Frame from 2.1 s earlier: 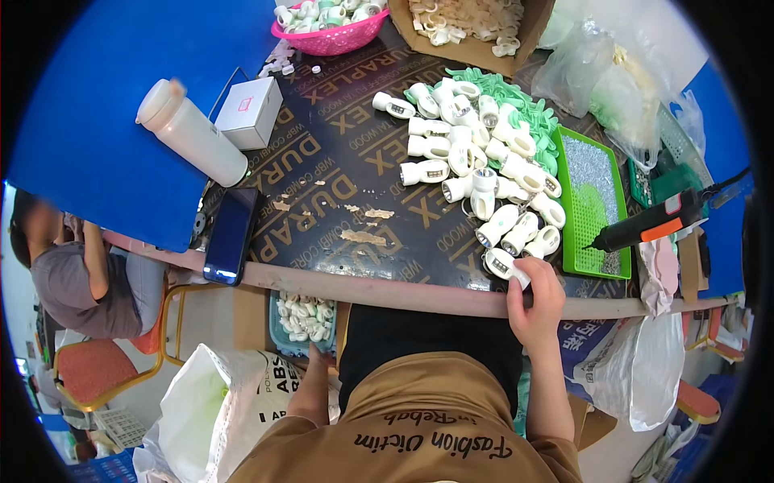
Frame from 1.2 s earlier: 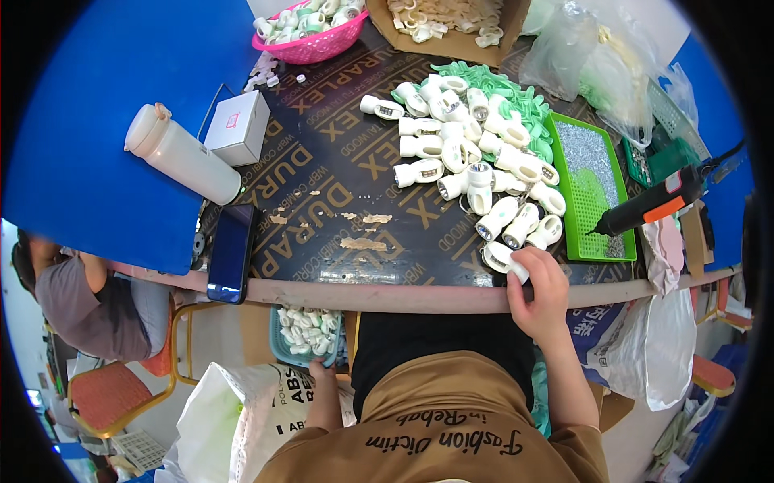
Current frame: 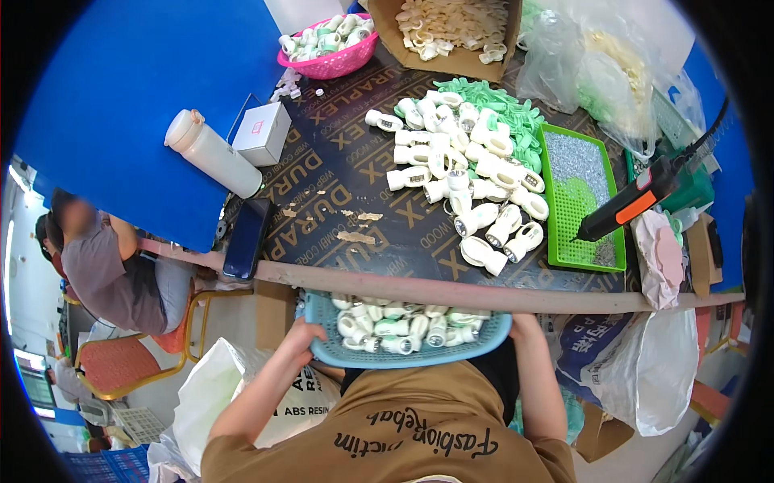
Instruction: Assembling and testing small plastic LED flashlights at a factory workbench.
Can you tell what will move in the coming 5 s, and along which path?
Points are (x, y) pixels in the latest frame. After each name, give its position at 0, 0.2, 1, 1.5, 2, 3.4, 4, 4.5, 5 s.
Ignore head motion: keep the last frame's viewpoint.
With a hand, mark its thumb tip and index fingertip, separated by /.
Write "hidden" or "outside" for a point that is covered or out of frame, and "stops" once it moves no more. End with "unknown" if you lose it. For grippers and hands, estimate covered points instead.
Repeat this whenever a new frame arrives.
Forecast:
blue plastic basket of flashlights: (405, 328) (451, 340) (578, 383) (359, 299) (314, 232) (329, 129) (325, 139) stops
left hand: (322, 337)/(330, 317) (364, 328)/(375, 316) (486, 404)/(513, 342) (194, 326)/(221, 283) (324, 410)/(285, 339) (322, 203)/(320, 197) (409, 273)/(424, 256) (418, 293)/(425, 285) (407, 276)/(420, 274)
right hand: (492, 289)/(480, 288) (544, 332)/(542, 306) (641, 434)/(662, 393) (552, 293)/(547, 234) (347, 117)/(319, 97) (421, 160)/(417, 135) (513, 292)/(504, 281) (512, 303)/(505, 291) (528, 285)/(526, 270)

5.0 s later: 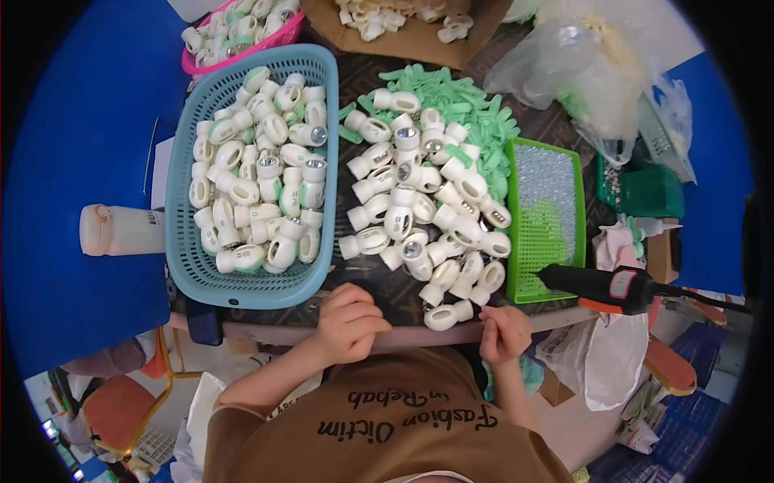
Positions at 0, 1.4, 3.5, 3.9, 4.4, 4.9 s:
clear plastic bag: (538, 66) (637, 107) (705, 299) (575, 438) (399, 313) (396, 268)
left hand: (371, 324)/(383, 325) (355, 308)/(373, 308) (376, 336)/(392, 326) outside (413, 355)/(367, 292) (432, 318)/(433, 257)
right hand: (487, 316)/(486, 309) (692, 97)/(683, 86) unknown

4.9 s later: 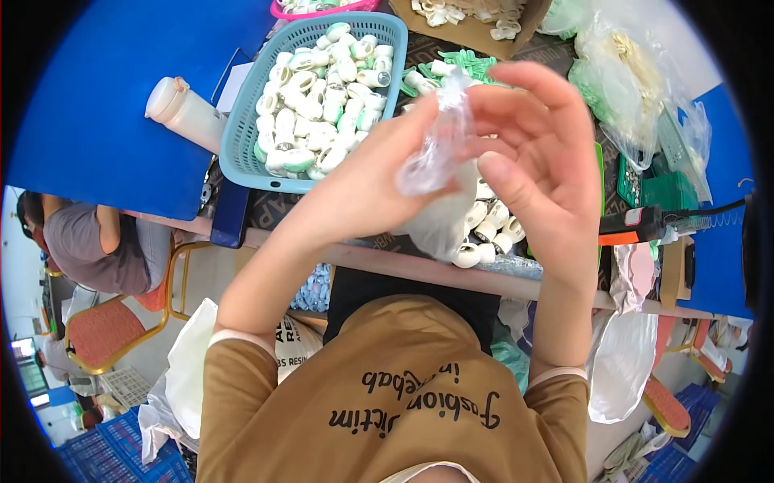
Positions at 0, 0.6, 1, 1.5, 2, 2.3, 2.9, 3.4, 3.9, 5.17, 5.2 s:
clear plastic bag: (438, 163) (613, 70) (615, 100) stops
white keyring flashlight: (450, 193) (450, 193) (450, 193) (456, 185) (446, 191) (421, 225) (418, 246) (461, 294) (458, 264) (467, 263) (468, 264)
handful of green battery covers: hidden hidden hidden hidden hidden hidden hidden hidden hidden (475, 106) (466, 129)
left hand: (469, 184)/(474, 125) (652, 29)/(657, 27) (612, 167)/(604, 150) (461, 197)/(458, 168) (433, 186)/(426, 181) (409, 231)/(409, 207) (416, 267)/(409, 242) (454, 324)/(469, 246) (444, 274)/(450, 250) (453, 278)/(469, 256) (453, 278)/(469, 256)
right hand: (486, 161)/(494, 66) (646, 316)/(648, 308) (598, 296)/(603, 294) (510, 279)/(507, 274) (525, 269)/(520, 262) (493, 276)/(492, 269) (472, 244)/(477, 233) (452, 311)/(459, 274) (466, 276)/(470, 264) (468, 117)/(469, 99) (452, 141)/(451, 121)

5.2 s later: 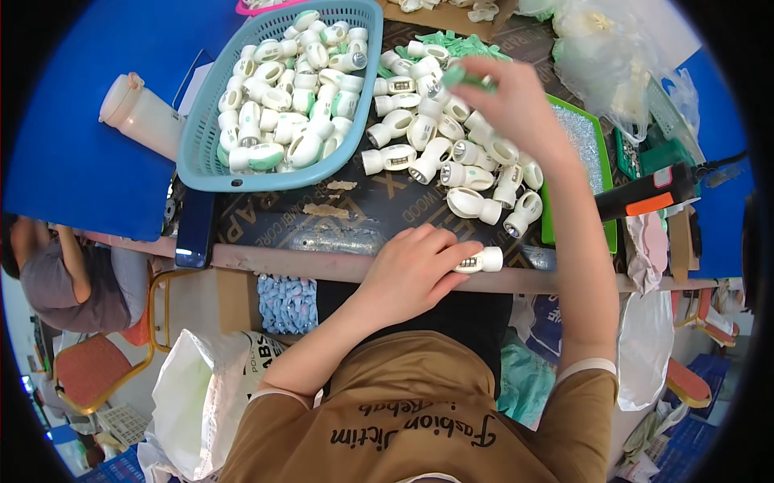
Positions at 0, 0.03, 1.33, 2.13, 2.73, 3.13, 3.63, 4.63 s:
white keyring flashlight: (475, 260) (476, 260) (426, 239) (474, 258) (473, 259) (473, 258) (483, 261) (477, 258)
handful of green battery covers: (466, 80) (460, 104) (413, 205) stops
green battery cover: hidden hidden (478, 245) (515, 267) (468, 260) stops
black and orange electric screwdriver: (643, 192) (643, 192) (643, 192) (643, 192) (643, 192) (643, 192) (643, 192) (661, 214)
left hand: (462, 278)/(478, 249) (462, 278)/(478, 250) (407, 259)/(404, 216) (461, 275)/(466, 244) (461, 276)/(467, 246) (458, 276)/(467, 247) (468, 285)/(468, 249) (463, 278)/(468, 264)
right hand: (461, 89)/(459, 72) (446, 116)/(442, 95) (485, 256)/(483, 242) (520, 277)/(528, 260) (479, 277)/(469, 261) (482, 275)/(467, 263) (478, 267)/(481, 240) (648, 206)/(667, 174)

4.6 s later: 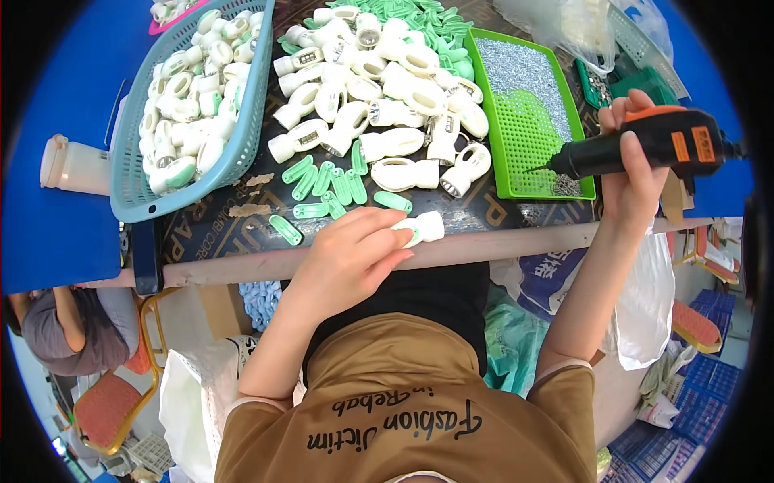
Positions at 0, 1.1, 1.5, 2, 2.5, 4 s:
black and orange electric screwdriver: (641, 145) (630, 169) (636, 173) (536, 219) (523, 215) (528, 234)
right hand: (623, 136)/(642, 96) (638, 147)/(618, 121) (676, 158)/(638, 113) (709, 286)/(580, 90) (688, 291)/(551, 101) (657, 327)/(542, 155)

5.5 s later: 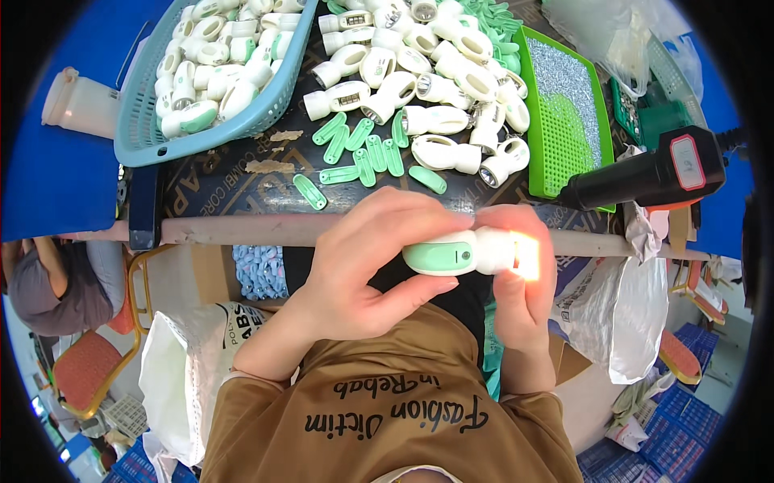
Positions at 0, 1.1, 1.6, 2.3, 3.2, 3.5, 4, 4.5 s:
white keyring flashlight: (466, 254) (453, 241) (449, 247) (451, 257) (439, 251) (434, 264) (433, 279) hidden
left hand: (441, 281)/(453, 227) (434, 235)/(471, 241) (442, 258)/(466, 233) (449, 283)/(469, 233) (443, 275)/(465, 235) (445, 286)/(434, 253) (429, 293)/(420, 253) (302, 131)/(303, 110)
right hand: (499, 270)/(487, 212) (480, 236)/(440, 214) (467, 248)/(449, 196) (478, 290)/(458, 201) (475, 268)/(460, 198) (469, 255)/(434, 243) (480, 270)/(439, 247) (472, 214)/(467, 202)

